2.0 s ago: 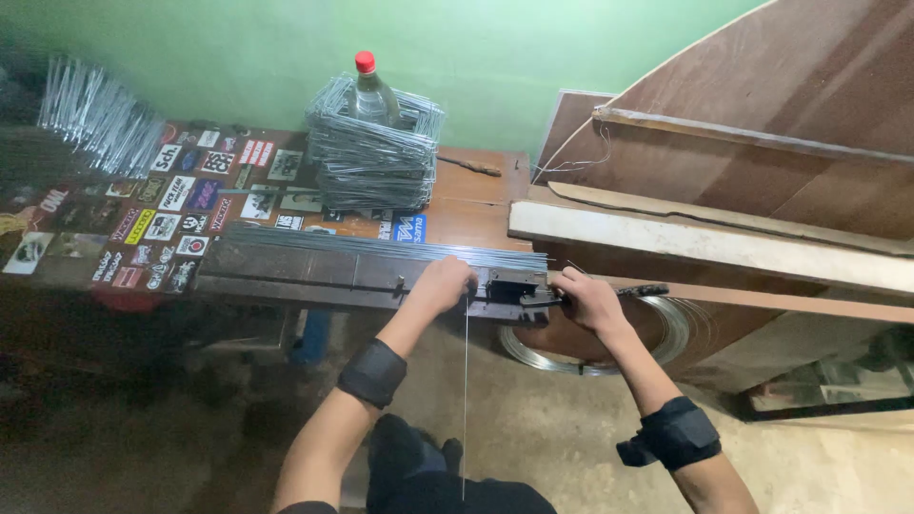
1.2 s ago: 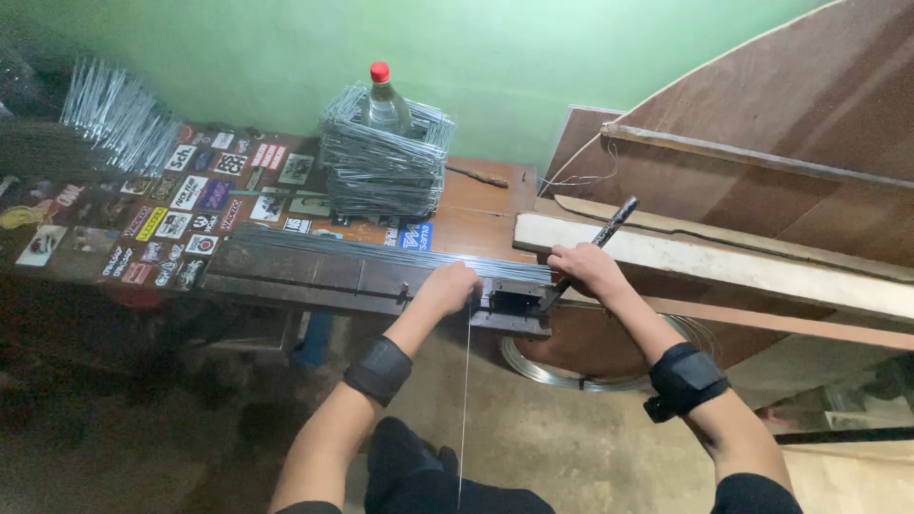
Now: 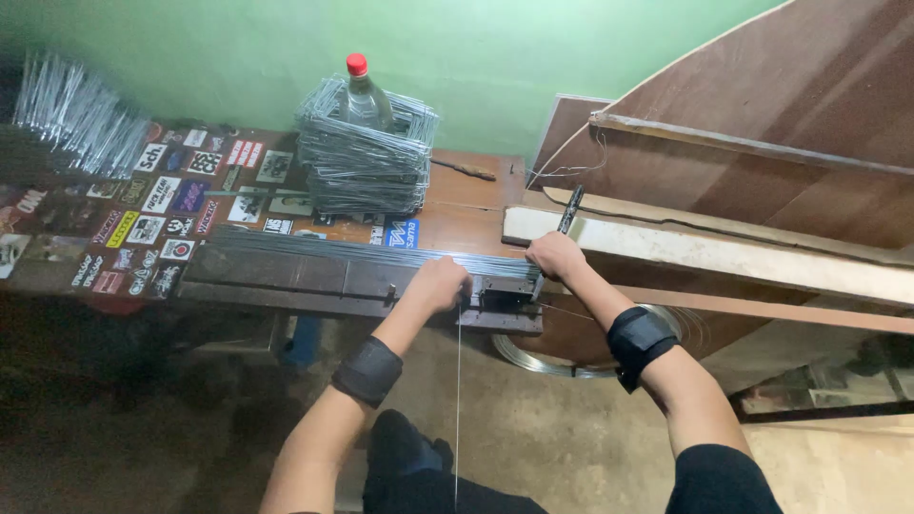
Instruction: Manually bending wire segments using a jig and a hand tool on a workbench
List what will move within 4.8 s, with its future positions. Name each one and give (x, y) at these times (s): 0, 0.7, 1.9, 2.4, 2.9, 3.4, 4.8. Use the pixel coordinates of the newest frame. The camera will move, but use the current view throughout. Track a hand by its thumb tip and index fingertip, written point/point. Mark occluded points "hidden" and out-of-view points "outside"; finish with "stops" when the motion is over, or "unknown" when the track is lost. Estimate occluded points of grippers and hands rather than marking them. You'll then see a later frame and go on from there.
black metal bending lever: (558, 238) (586, 270) (589, 325) (541, 350) (543, 345) (547, 338) (548, 309)
bent wire segment: (458, 354) (458, 357) (455, 358) (453, 351) (459, 330) (449, 321) (425, 364)
left hand: (453, 298)/(467, 293) (453, 299)/(465, 292) (452, 297)/(463, 293) (451, 303)/(462, 294) (460, 299)/(460, 292) (442, 304)/(452, 297) (413, 312)/(414, 284)
right hand: (542, 262)/(545, 264) (558, 271)/(564, 277) (560, 323)/(566, 315) (532, 356)/(525, 350) (537, 356)/(524, 337) (547, 353)/(532, 333) (524, 309)/(512, 286)

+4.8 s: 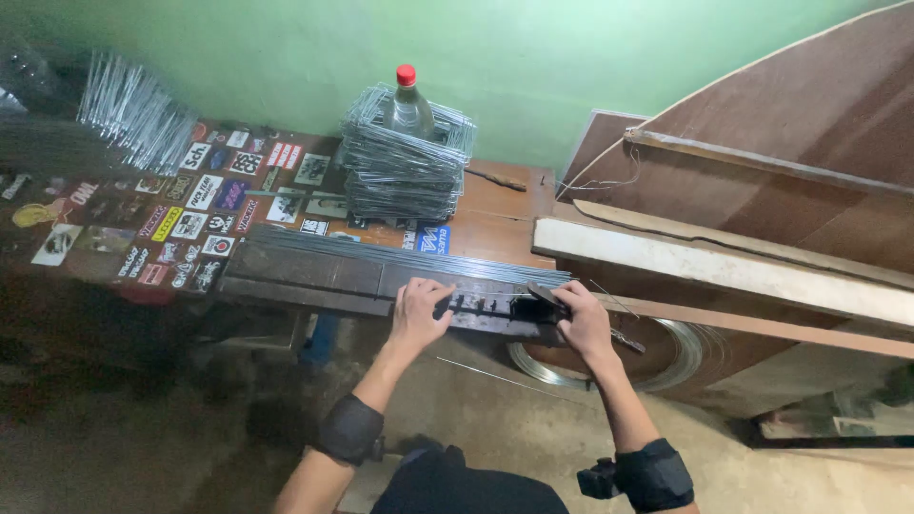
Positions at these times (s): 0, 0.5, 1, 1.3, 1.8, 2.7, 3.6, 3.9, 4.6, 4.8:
black metal bending lever: (586, 318) (593, 327) (601, 334) (612, 336) (642, 297) (591, 236) (593, 241) (596, 245) (616, 271) (625, 282)
left hand: (450, 313)/(453, 286) (459, 311)/(459, 288) (458, 306)/(468, 289) (457, 299)/(471, 293) (451, 301)/(473, 294) (450, 301)/(471, 297) (453, 297)/(467, 286) (450, 299)/(465, 284) stops
right hand: (561, 317)/(550, 293) (572, 321)/(564, 295) (579, 325)/(575, 300) (588, 322)/(583, 299) (609, 313)/(603, 294) (572, 271)/(570, 267) (568, 262)/(576, 270) (570, 262)/(578, 271) (596, 279)/(600, 284) (600, 287)/(604, 293)

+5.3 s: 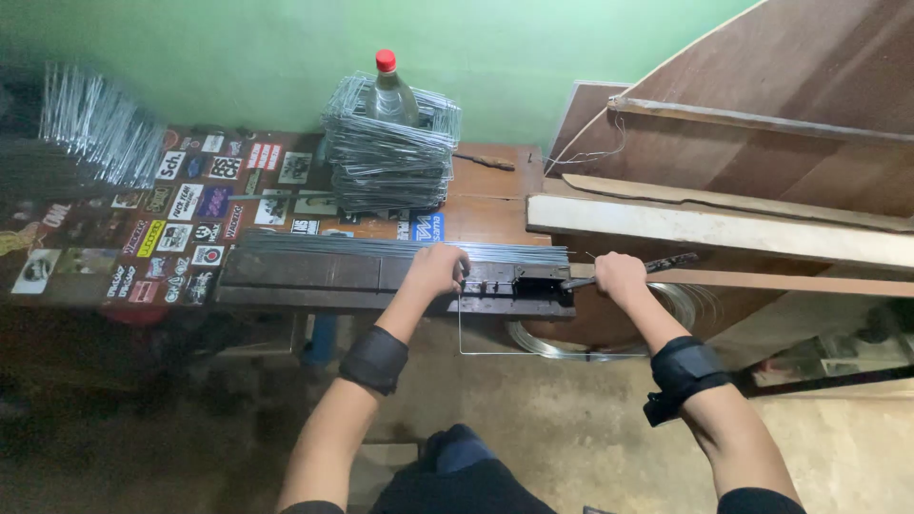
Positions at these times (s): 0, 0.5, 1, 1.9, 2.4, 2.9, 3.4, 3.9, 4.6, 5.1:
black metal bending lever: (628, 271) (631, 293) (630, 312) (626, 305) (633, 296) (628, 294) (625, 273) (648, 286) (636, 291) (627, 272)
right hand: (604, 271)/(606, 273) (604, 294)/(609, 286) (601, 311)/(610, 305) (596, 306)/(595, 286) (600, 300)/(602, 279) (603, 298)/(603, 290) (597, 280)/(596, 273) (623, 292)/(618, 270) (604, 297)/(600, 286) (601, 275)/(598, 273)

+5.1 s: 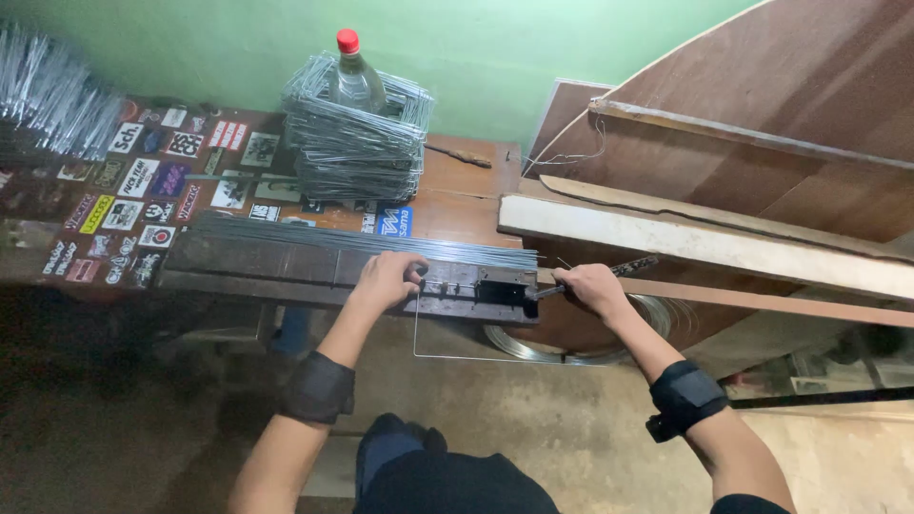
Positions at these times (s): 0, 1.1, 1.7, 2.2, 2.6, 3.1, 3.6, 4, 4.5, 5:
black metal bending lever: (594, 278) (568, 356) (607, 304) (587, 293) (578, 293) (578, 300) (611, 282) (603, 250) (577, 233) (565, 225)
bent wire segment: (438, 357) (437, 354) (430, 306) (443, 339) (438, 354) stops
right hand: (568, 280)/(565, 278) (543, 367)/(531, 351) (579, 300)/(567, 292) (560, 290)/(543, 275) (549, 291)/(532, 278) (553, 304)/(540, 283) (586, 294)/(572, 275) (561, 267)/(573, 261) (547, 250)/(545, 246) (532, 257)/(539, 244)

